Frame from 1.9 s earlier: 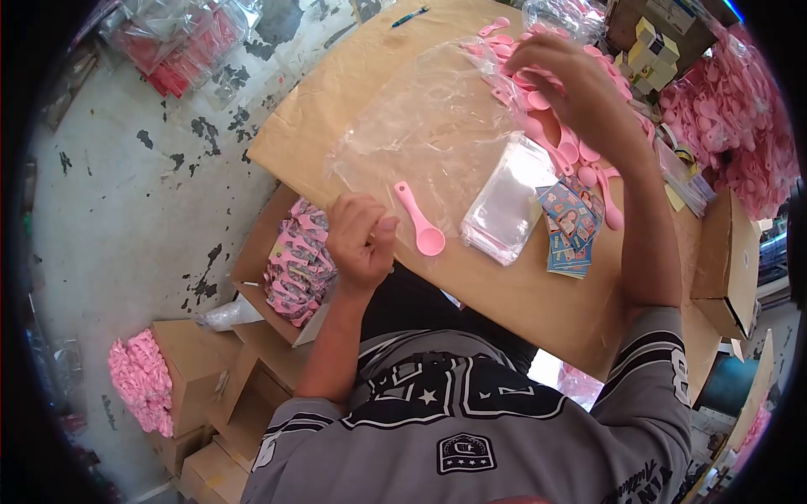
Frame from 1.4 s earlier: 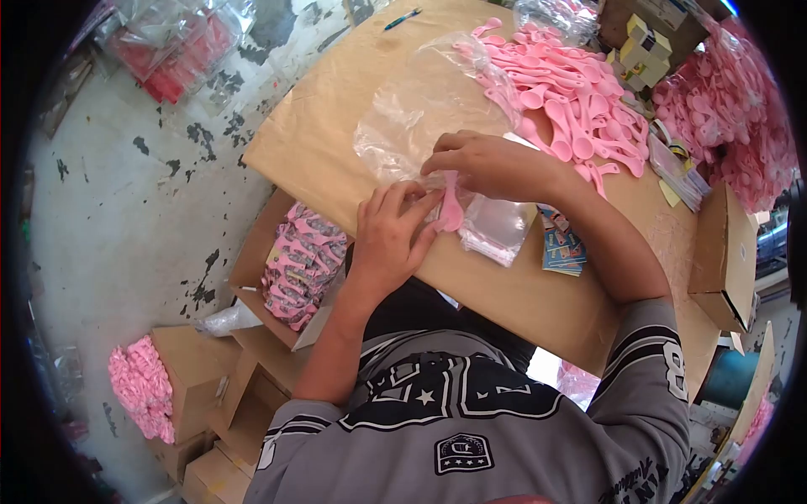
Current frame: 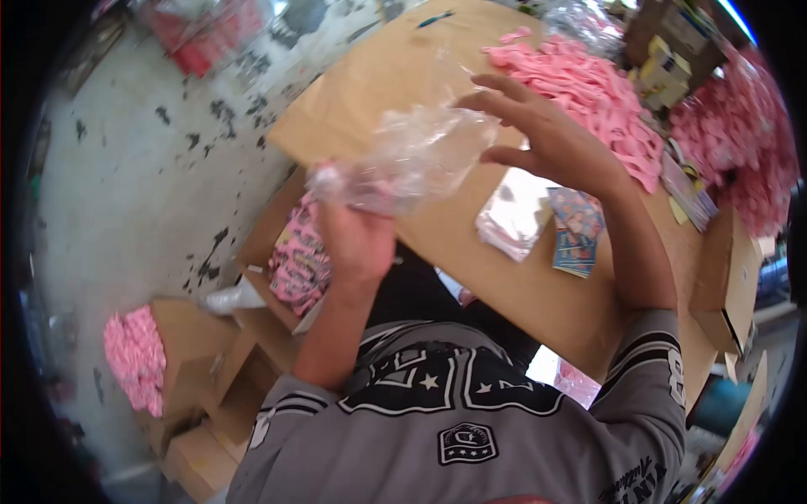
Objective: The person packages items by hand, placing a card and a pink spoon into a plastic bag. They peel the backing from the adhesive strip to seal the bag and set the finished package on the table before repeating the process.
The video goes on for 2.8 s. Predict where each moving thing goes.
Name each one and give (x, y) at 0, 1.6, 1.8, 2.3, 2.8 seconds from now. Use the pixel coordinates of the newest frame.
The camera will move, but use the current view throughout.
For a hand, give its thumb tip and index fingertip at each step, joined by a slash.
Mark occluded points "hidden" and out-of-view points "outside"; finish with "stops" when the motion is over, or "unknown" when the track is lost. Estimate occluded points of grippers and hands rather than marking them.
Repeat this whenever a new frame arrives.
large clear plastic bag: (410, 154) hidden (539, 438) (524, 368) hidden

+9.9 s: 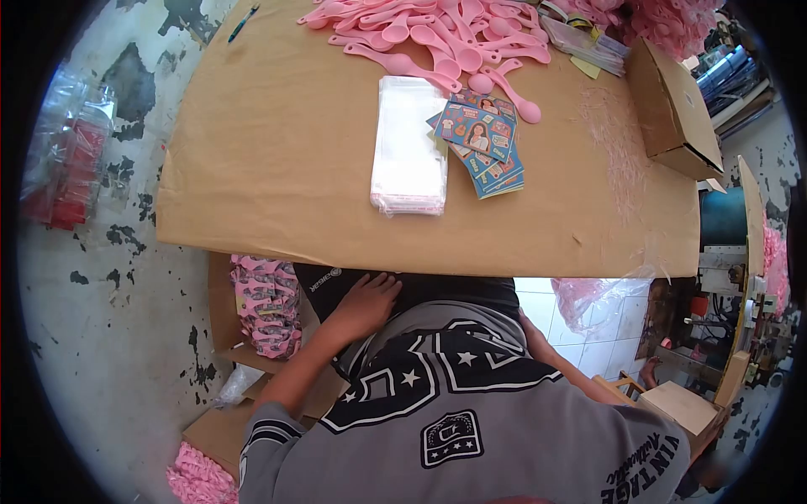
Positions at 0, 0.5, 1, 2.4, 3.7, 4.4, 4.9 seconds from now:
stack of blue picture cards: (484, 146) (484, 146) (486, 151) (488, 154) (509, 147) stops
blue picture card: (475, 131) (475, 131) (478, 131) (491, 146) (513, 145) stops
left hand: (392, 304)/(397, 284) (350, 300)/(381, 270) (457, 186)/(489, 146) (456, 174)/(485, 145) (413, 78)/(412, 63) (352, 139)/(356, 128) unknown
right hand: (520, 307)/(498, 314) (618, 325)/(568, 313) (524, 118)/(506, 98) (501, 112)/(484, 95) (526, 80)/(530, 82) (574, 53)/(572, 57) unknown

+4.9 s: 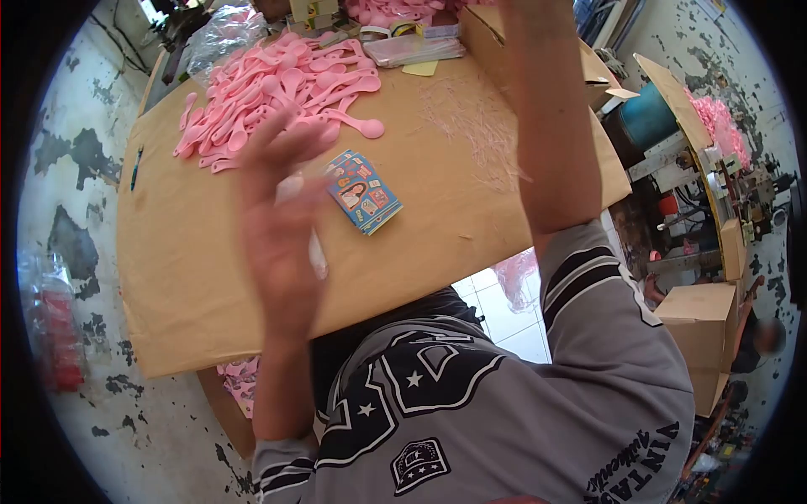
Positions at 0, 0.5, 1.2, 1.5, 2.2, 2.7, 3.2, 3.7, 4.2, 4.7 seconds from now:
blue picture card: (364, 192) (364, 192) (364, 192) (364, 192) (364, 192) (364, 192) (356, 189) (401, 111) (223, 105) (314, 197)
small clear plastic bag: hidden hidden hidden hidden hidden hidden (280, 232) (278, 233) (230, 236) (191, 267)

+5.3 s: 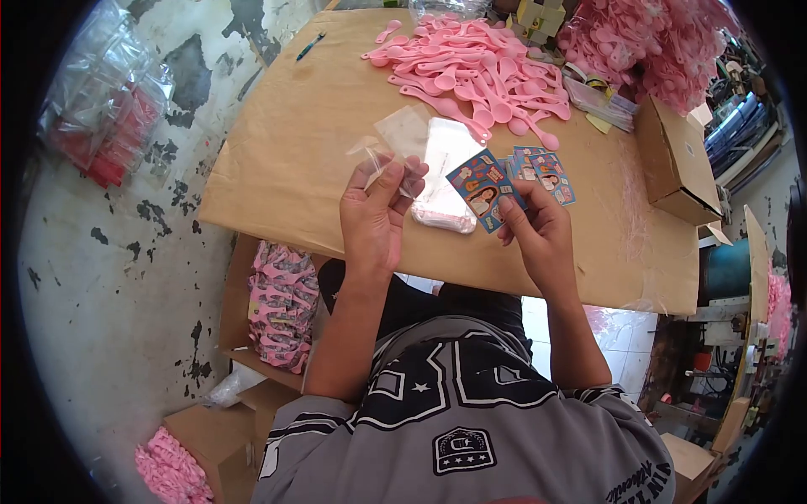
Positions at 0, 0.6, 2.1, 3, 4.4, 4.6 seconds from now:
blue picture card: (487, 189) (475, 223) (433, 175) (369, 162) (449, 158) (467, 156)
small clear plastic bag: (382, 169) (441, 206) (430, 173) (364, 159) (454, 167) (478, 166)
pink plastic spoon: hidden hidden hidden hidden (443, 142) (464, 149)
left hand: (392, 168)/(388, 157) (441, 187)/(438, 170) (420, 134)/(432, 122) (332, 127)/(352, 119) (433, 107)/(467, 108) (428, 115)/(453, 115)
right hand: (505, 202)/(500, 190) (504, 227)/(495, 214) (466, 194)/(483, 171) (511, 45)/(517, 42) (484, 167)/(459, 149) (484, 169)/(475, 138)

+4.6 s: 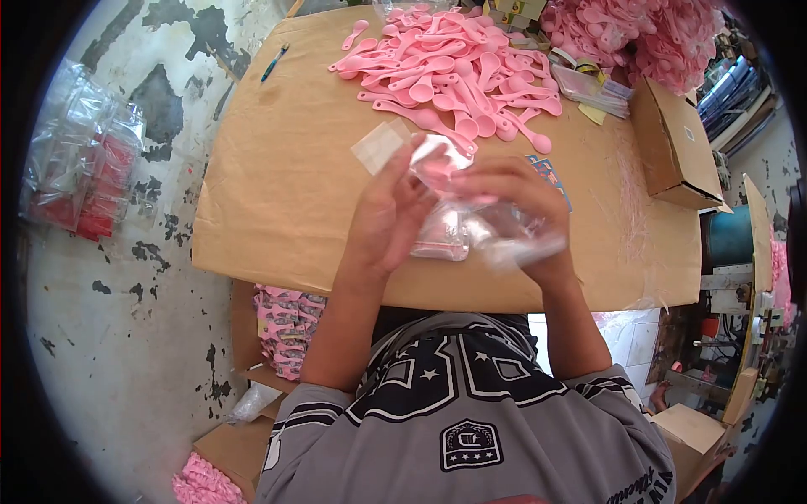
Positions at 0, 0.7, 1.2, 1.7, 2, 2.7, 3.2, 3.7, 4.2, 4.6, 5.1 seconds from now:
blue picture card: (451, 189) (453, 235) (442, 230) (445, 219) (456, 230) (284, 173) stops
small clear plastic bag: (464, 202) (453, 228) (442, 224) (445, 215) (456, 231) (284, 173) stops
pink plastic spoon: (448, 180) (443, 275) (434, 267) (444, 255) (459, 271) (274, 168) stops
blue picture card: (554, 180) (554, 180) (554, 180) (554, 180) (554, 180) (543, 191) (563, 182) (494, 186) (420, 213) (435, 202) (446, 215)
small clear plastic bag: (378, 146) (378, 146) (378, 146) (378, 146) (378, 146) (378, 146) (379, 180) (387, 178) (327, 177) (374, 170) (403, 178)
left hand: (403, 151)/(432, 140) (466, 216)/(452, 155) (449, 207)/(444, 177) (430, 202)/(433, 179) (417, 204)/(425, 197) (315, 208)/(314, 189) (382, 179)/(369, 184) (399, 198)/(384, 174) (339, 178)/(329, 147) (370, 171)/(351, 137) (416, 179)/(380, 136)
right hand: (470, 213)/(457, 183) (478, 174)/(479, 151) (572, 145)/(573, 132) (472, 186)/(465, 181) (488, 201)/(477, 207) (551, 188)/(565, 191) (569, 179)/(565, 186) (508, 197)/(505, 197) (438, 216)/(445, 214) (452, 203)/(449, 208) (460, 219)/(453, 222)

